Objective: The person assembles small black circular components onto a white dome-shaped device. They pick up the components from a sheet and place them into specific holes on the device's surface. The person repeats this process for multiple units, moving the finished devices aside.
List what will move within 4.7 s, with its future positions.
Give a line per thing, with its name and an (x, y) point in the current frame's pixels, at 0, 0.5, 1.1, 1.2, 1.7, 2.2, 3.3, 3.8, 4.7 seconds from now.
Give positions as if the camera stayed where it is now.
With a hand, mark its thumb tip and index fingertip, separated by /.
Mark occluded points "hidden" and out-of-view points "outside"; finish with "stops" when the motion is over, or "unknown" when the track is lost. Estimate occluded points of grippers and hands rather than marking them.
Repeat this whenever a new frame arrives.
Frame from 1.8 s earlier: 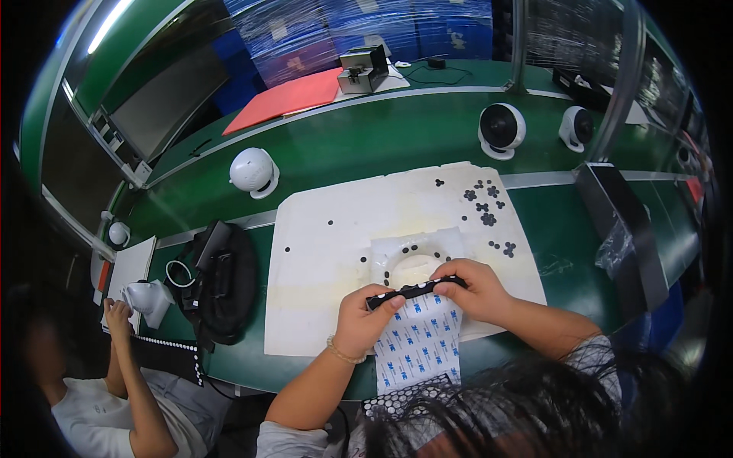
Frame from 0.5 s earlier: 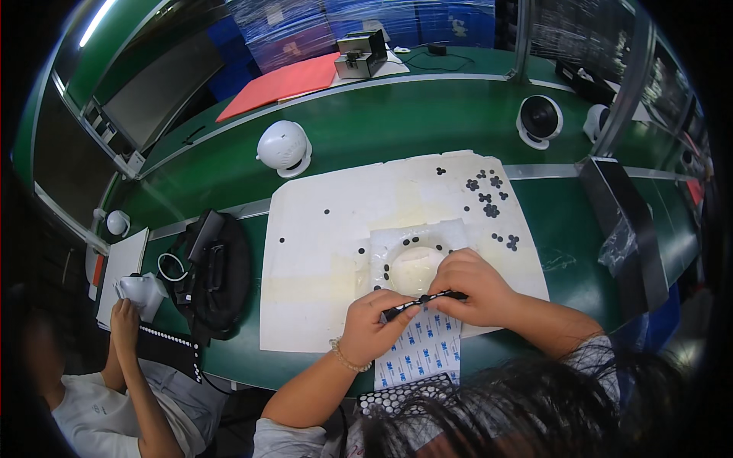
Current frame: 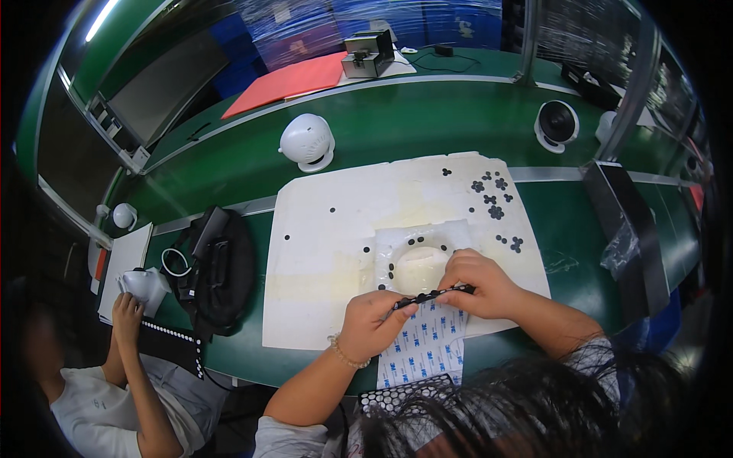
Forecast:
folded black sheet of adhesive dots: (433, 295) (441, 301) (427, 310) (424, 311) (451, 328) (433, 316) (426, 313) (413, 307) (434, 319)
white dome-shaped device: (307, 141) (307, 141) (307, 141) (324, 124) (402, 255) (432, 259) stops
left hand: (413, 308)/(411, 302) (423, 310)/(425, 296) (425, 324)/(431, 307) (427, 323)/(433, 305) (430, 337)/(435, 324) (415, 325)/(412, 316) (413, 324)/(405, 319) (404, 318)/(398, 316) (422, 331)/(421, 321)
right hand: (441, 303)/(447, 293) (427, 239)/(421, 233) (345, 171)/(345, 148) (361, 159)/(361, 143) (455, 210)/(454, 214) (474, 309)/(476, 277) (475, 311)/(470, 284) (469, 307)/(453, 293) (468, 294)/(469, 254)

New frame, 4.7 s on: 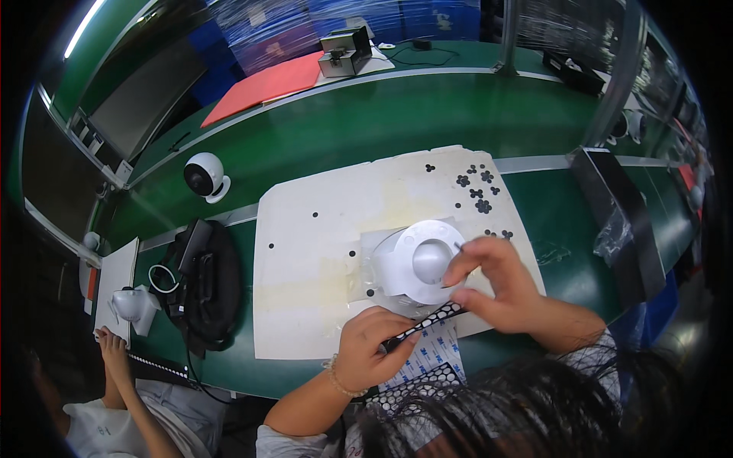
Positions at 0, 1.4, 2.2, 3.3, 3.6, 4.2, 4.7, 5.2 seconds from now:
right hand: (457, 297)/(456, 257) (457, 242)/(462, 185) (448, 252)/(457, 187) (428, 254)/(434, 193) (432, 254)/(434, 206) (442, 296)/(443, 290) (439, 300)/(442, 293) (428, 337)/(421, 324)

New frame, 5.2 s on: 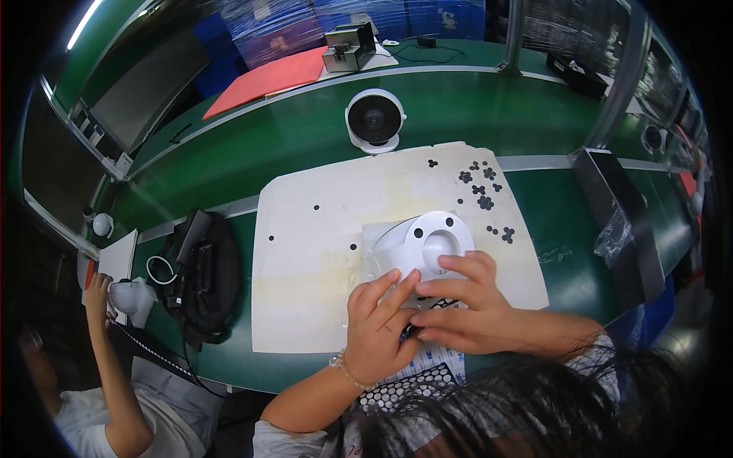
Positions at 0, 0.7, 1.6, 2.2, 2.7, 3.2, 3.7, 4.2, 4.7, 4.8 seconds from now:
folded black sheet of adhesive dots: (429, 313) (438, 306) (438, 305) (438, 305) (442, 308) (445, 315) (444, 314) (427, 296) (428, 301) (424, 301)
white dome-shaped device: (420, 248) (433, 247) (435, 246) (434, 247) (428, 251) (424, 125) (433, 106) (472, 99) stops
right hand: (429, 333)/(423, 318) (470, 272)/(469, 269) (470, 273)/(467, 270) (471, 278)/(469, 260) (456, 262)/(448, 255) (432, 144)/(430, 139) (426, 151)/(427, 142) (461, 310)/(460, 269) (459, 310)/(456, 286) (456, 310)/(454, 291)

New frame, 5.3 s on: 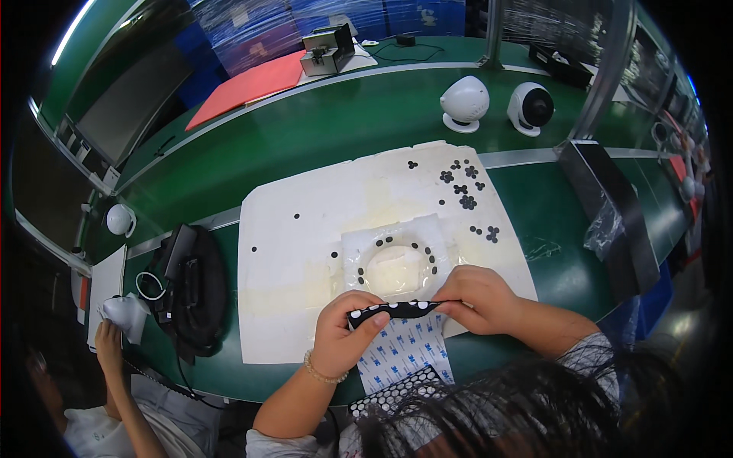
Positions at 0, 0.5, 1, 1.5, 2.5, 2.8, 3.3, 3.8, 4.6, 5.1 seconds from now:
left hand: (384, 318)/(378, 314) (388, 320)/(383, 313) (392, 323)/(386, 316) (393, 320)/(386, 317) (395, 316)/(388, 310) (396, 317)/(388, 311) (394, 318)/(388, 310) (394, 317)/(387, 310) (393, 326)/(389, 318) (400, 330)/(400, 318)
right hand: (438, 314)/(438, 300) (443, 302)/(439, 299) (454, 286)/(449, 277) (438, 304)/(436, 298) (432, 304)/(431, 297) (433, 300)/(433, 296) (433, 299)/(432, 292) (432, 302)/(431, 291) (433, 317)/(429, 304) (430, 320)/(427, 311)

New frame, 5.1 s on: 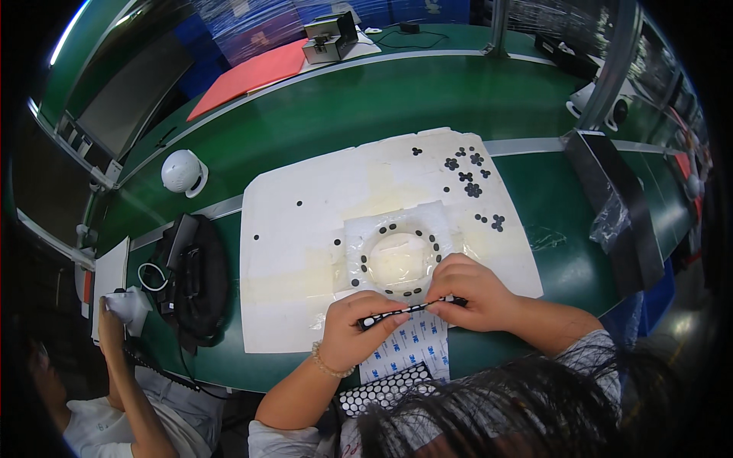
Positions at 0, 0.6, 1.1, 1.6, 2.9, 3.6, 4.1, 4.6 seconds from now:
folded black sheet of adhesive dots: (412, 308) (413, 312) (402, 297) (399, 295) (408, 284) (406, 291) (414, 288) (418, 288)
white dome-shaped device: (183, 173) (183, 173) (183, 173) (183, 173) (183, 173) (183, 173) (183, 173) (303, 117)
left hand: (403, 319)/(403, 307) (407, 318)/(407, 309) (389, 307)/(388, 297) (382, 304)/(379, 294) (391, 297)/(388, 283) (391, 304)/(388, 289) (399, 299)/(398, 285) (405, 297)/(406, 284)
right hand: (434, 309)/(430, 300) (429, 316)/(423, 306) (443, 303)/(437, 276) (448, 295)/(438, 267) (456, 262)/(441, 242) (473, 221)/(464, 233) (346, 180)/(338, 166) (322, 136)/(326, 123)

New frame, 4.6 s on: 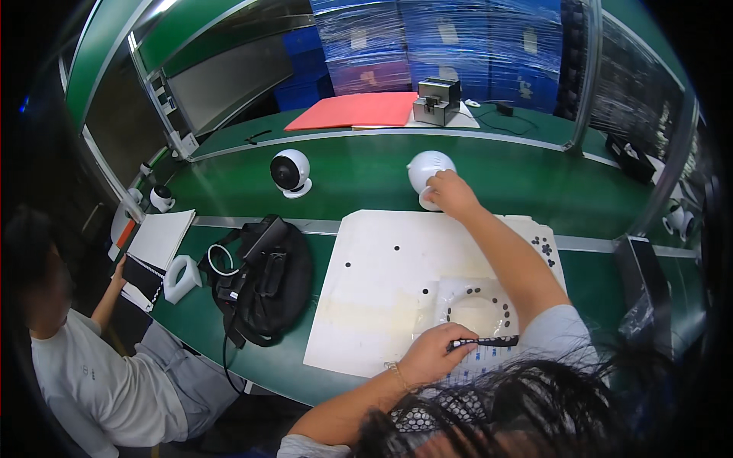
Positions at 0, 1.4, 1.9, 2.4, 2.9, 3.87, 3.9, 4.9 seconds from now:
folded black sheet of adhesive dots: (483, 342) (476, 349) (467, 355) (466, 357) (488, 358) (484, 358) stops
white dome-shaped device: (432, 177) (497, 305) (497, 305) (497, 305) (497, 311) (491, 312) stops
left hand: (471, 348)/(473, 338) (460, 354)/(458, 347) (467, 359)/(464, 355) (464, 364)/(464, 357) (467, 369)/(470, 361) stops
right hand: (425, 195)/(429, 184) (519, 347)/(524, 330) (493, 366)/(485, 358) (489, 385)/(471, 383) (526, 290)/(531, 245) (500, 302)/(499, 267) (499, 303)/(497, 267) (500, 341)/(501, 339)

